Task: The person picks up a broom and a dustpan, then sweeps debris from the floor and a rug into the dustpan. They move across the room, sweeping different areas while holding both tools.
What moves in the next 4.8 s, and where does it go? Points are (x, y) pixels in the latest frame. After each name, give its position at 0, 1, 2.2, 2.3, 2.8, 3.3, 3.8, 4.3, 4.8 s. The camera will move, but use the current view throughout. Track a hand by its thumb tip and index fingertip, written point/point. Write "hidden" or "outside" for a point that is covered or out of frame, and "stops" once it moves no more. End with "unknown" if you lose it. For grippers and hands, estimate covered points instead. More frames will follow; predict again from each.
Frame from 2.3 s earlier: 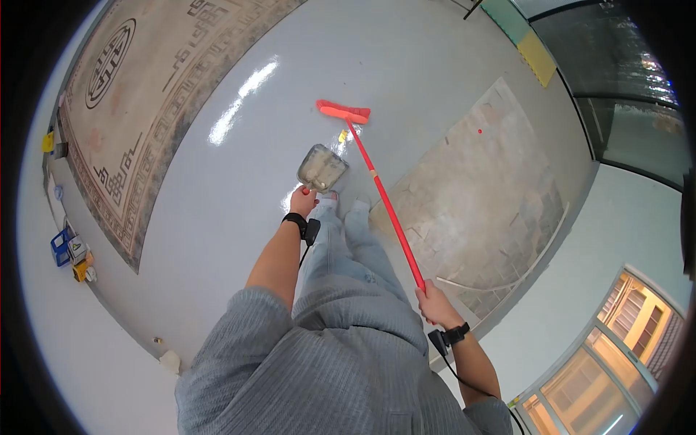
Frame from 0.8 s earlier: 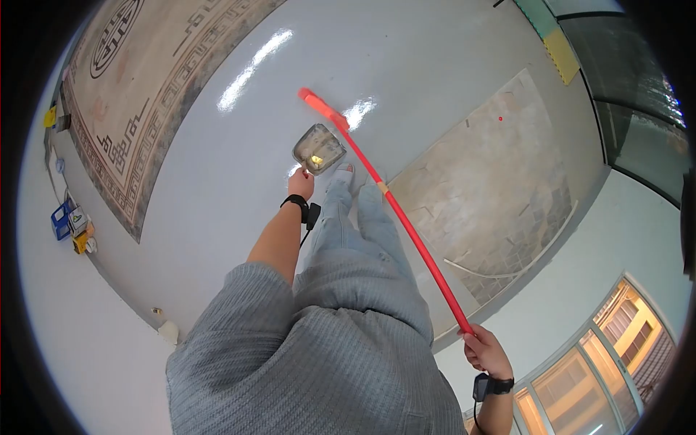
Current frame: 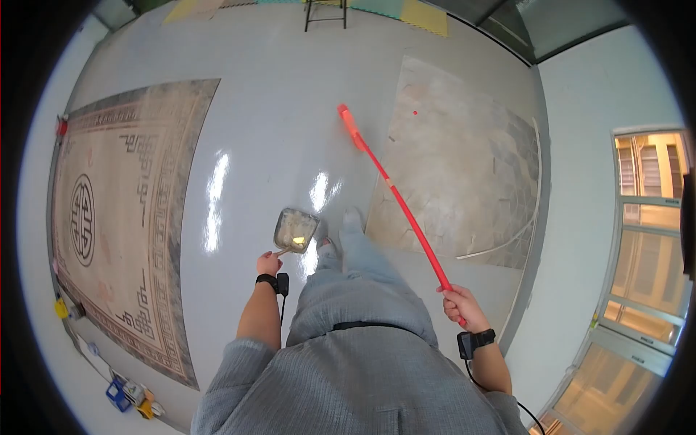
red long-handled broom: (389, 183) (424, 83) (404, 64) (401, 62) (384, 54) (387, 48) (402, 40) (424, 55) (421, 43)
dusty gray dustpan with red handle: (295, 231) (319, 123) (325, 96) (319, 94) (311, 90) (312, 91) (317, 91) (344, 82) (359, 78)
small yellow scrap: (298, 240) (357, 65) (333, 35) (326, 32) (314, 28) (314, 27) (332, 32) (371, 25) (390, 25)
small red bottle cap: (414, 112) hidden (380, 78) (376, 73) stops
left hand: (274, 253)/(273, 251) (282, 146)/(280, 149) (288, 101)/(288, 103) (288, 100)/(287, 102) (284, 101)/(282, 103) (283, 101)/(283, 103) (291, 99)/(290, 102) (314, 87)/(311, 89) (324, 80)/(321, 82)
right hand: (447, 290)/(441, 291) (453, 148)/(454, 151) (432, 110)/(429, 112) unknown

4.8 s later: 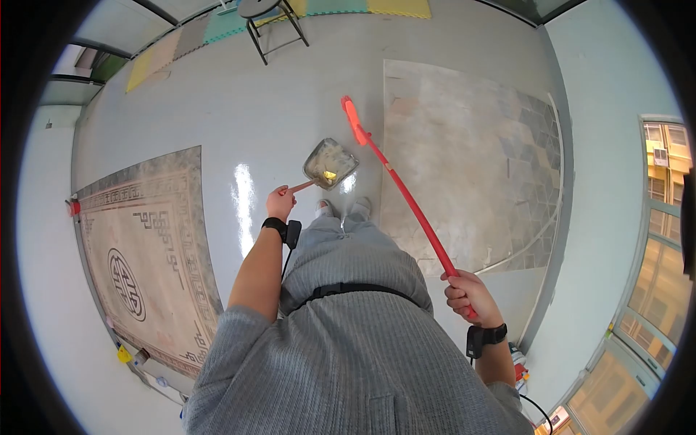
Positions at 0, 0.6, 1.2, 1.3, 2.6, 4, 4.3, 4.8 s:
red long-handled broom: (388, 166) (383, 183) (359, 180) (355, 180) (299, 188) (297, 192) (285, 198) (324, 167)
dusty gray dustpan with red handle: (329, 164) (320, 167) (302, 167) (300, 166) (291, 166) (279, 175) (275, 177) (273, 172)
small yellow scrap: (329, 175) (318, 179) (298, 177) (295, 176) (290, 173) (276, 183) stops
small red bottle cap: (348, 154) (348, 154) (348, 154) (348, 154) (292, 170) (277, 181) (276, 181) (271, 180)
left hand: (289, 190)/(287, 187) (283, 187)/(281, 184) (273, 181)/(273, 177) (274, 180)/(273, 177) (281, 180)/(279, 178) (267, 190)/(264, 188) (265, 192)/(263, 189) (248, 189)/(246, 187)
right hand: (452, 278)/(446, 278) (432, 285)/(432, 286) (378, 302)/(378, 303) (368, 301)/(368, 302) (343, 334)/(340, 328) (330, 317)/(330, 316) (345, 339)/(341, 334) (349, 302)/(348, 297)

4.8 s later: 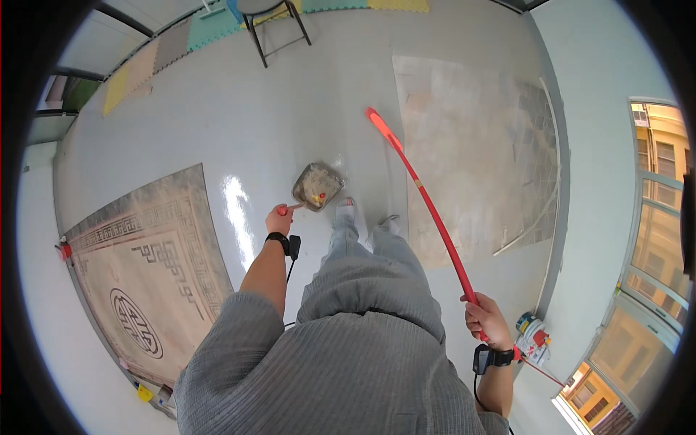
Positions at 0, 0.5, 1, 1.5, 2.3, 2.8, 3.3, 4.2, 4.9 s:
red long-handled broom: (418, 183) (440, 148) (441, 89) (431, 30) outside outside (257, 20) (165, 59) (140, 52)
dusty gray dustpan with red handle: (318, 186) (317, 178) (321, 152) (329, 75) (293, 84) (293, 108) (341, 124) (253, 150) (257, 135)
small yellow scrap: (316, 199) (320, 189) (327, 164) (336, 87) (304, 90) (304, 101) (348, 115) (258, 140) (261, 124)
small red bottle cap: (322, 196) (328, 185) (343, 153) (348, 72) (303, 80) (297, 94) (340, 117) (252, 141) (264, 132)
left hand: (291, 208)/(286, 206) (286, 206)/(282, 204) (281, 161)/(276, 162) (287, 115)/(281, 114) (287, 102)/(290, 110) (315, 136)/(317, 139) (357, 152)/(362, 151) (293, 160)/(292, 164) (304, 136)/(304, 142)
right hand: (470, 307)/(464, 302) (480, 265)/(473, 260) (506, 187)/(501, 190) (504, 112)/(506, 119) outside outside outside outside (162, 31)/(165, 27)

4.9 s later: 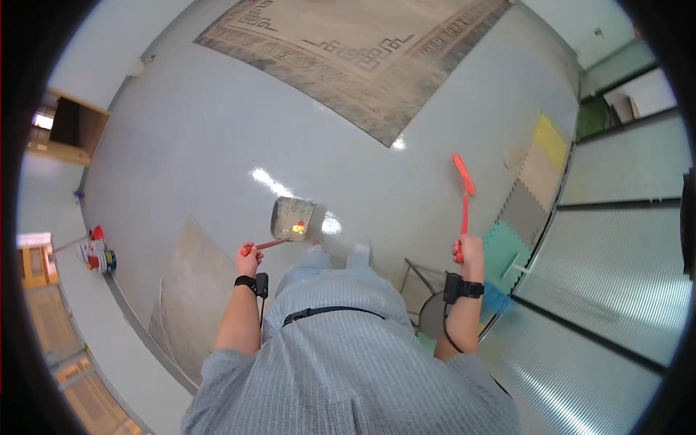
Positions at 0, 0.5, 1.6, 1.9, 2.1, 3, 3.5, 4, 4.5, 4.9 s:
red long-handled broom: (465, 202) (375, 158) (257, 158) (230, 134) (222, 119) (239, 47) (257, 36) (242, 35) (224, 17) (191, 4)
dusty gray dustpan with red handle: (293, 220) (266, 264) (228, 203) (220, 196) (219, 206) (210, 186) (205, 117) (185, 121) (181, 151) (182, 144)
small yellow scrap: (297, 228) (275, 269) (234, 210) (226, 200) (227, 207) (221, 186) (211, 117) (192, 120) (188, 148) (189, 136)
small red bottle cap: (300, 223) (275, 264) (235, 204) (226, 195) (226, 202) (219, 182) (211, 114) (192, 115) (186, 147) (187, 136)
left hand: (255, 247)/(253, 243) (246, 290)/(241, 286) (213, 240)/(210, 238) (207, 243)/(205, 241) (204, 247)/(202, 246) (188, 205)/(189, 205) (188, 143)/(188, 143) (183, 141)/(183, 141) (177, 156)/(177, 159) (173, 158)/(175, 160)
right hand: (458, 236)/(456, 243) (402, 219)/(400, 224) (314, 205)/(317, 210) (271, 166)/(273, 168) (257, 151)/(257, 152) (261, 76)/(263, 79) (277, 42)/(276, 45) (255, 17)/(252, 23) outside outside

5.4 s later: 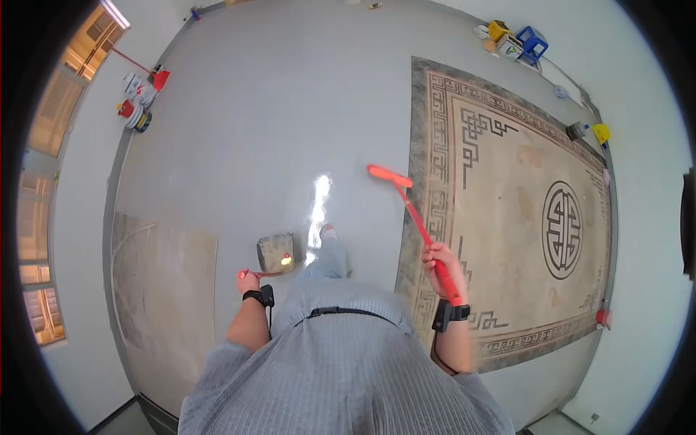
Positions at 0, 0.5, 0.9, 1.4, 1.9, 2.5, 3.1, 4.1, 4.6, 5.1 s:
red long-handled broom: (410, 207) (409, 153) (415, 88) (418, 68) (407, 55) (398, 4) outside outside outside outside
dusty gray dustpan with red handle: (276, 253) (296, 167) (313, 142) (305, 129) (320, 90) (331, 48) (321, 41) (337, 9) (338, 4) outside
small yellow scrap: (286, 261) (304, 172) (317, 148) (311, 136) (321, 97) (333, 52) (323, 44) (339, 11) (340, 6) outside
small red bottle cap: (287, 256) (304, 168) (320, 145) (314, 132) (325, 94) (337, 50) (325, 43) (342, 10) (342, 5) outside
left hand: (249, 271)/(246, 267) (256, 194)/(255, 194) (263, 166)/(266, 168) (274, 136)/(277, 139) (295, 95)/(296, 100) (305, 58)/(307, 61) (297, 41)/(299, 45) (311, 10)/(312, 13) (314, 3)/(315, 5) outside
right hand: (436, 250)/(438, 245) (424, 175)/(429, 171) (433, 115)/(437, 111) (429, 81)/(428, 81) (423, 68)/(420, 70) (413, 9)/(409, 11) outside (397, 12)/(400, 18) outside/(409, 3) outside

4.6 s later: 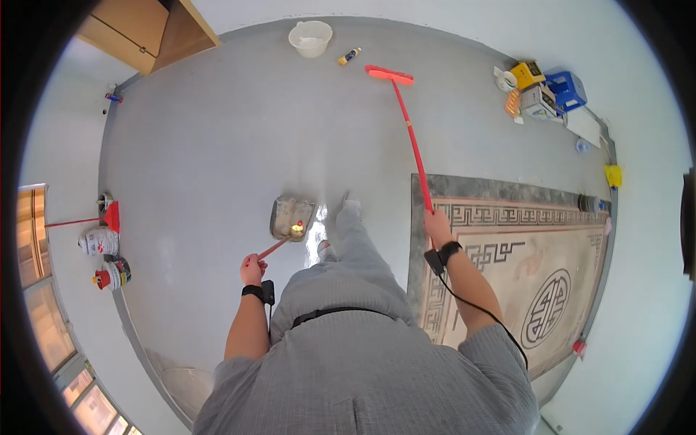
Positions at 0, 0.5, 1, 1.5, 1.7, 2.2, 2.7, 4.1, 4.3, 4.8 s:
red long-handled broom: (409, 124) (392, 85) (406, 153) (444, 149) (474, 104) (458, 82) (436, 140) (391, 219) (380, 231) (378, 158)
dusty gray dustpan with red handle: (293, 219) (290, 186) (318, 166) (332, 159) (334, 154) (327, 147) (335, 159) (313, 176) (302, 186) (286, 205)
small yellow scrap: (297, 228) (296, 194) (321, 177) (332, 169) (333, 164) (328, 155) (335, 167) (312, 187) (301, 196) (283, 215)
small red bottle cap: (300, 223) (299, 189) (325, 173) (337, 167) (338, 163) (332, 153) (340, 166) (317, 185) (306, 195) (290, 213)
left hand: (254, 254)/(257, 254) (256, 237)/(259, 237) (267, 204)/(271, 204) (283, 185)/(285, 185) (281, 185)/(284, 186) (280, 198)/(282, 197) (289, 188)/(291, 189) (273, 191)/(275, 193) (265, 200)/(268, 202) (254, 223)/(256, 224)
right hand: (426, 210)/(426, 219) (413, 143)/(415, 154) (438, 237)/(442, 245) (457, 251)/(453, 264) (480, 176)/(476, 191) (461, 128)/(464, 131) (444, 219)/(445, 232) (382, 311)/(381, 321) (372, 329)/(371, 338) (401, 243)/(403, 255)

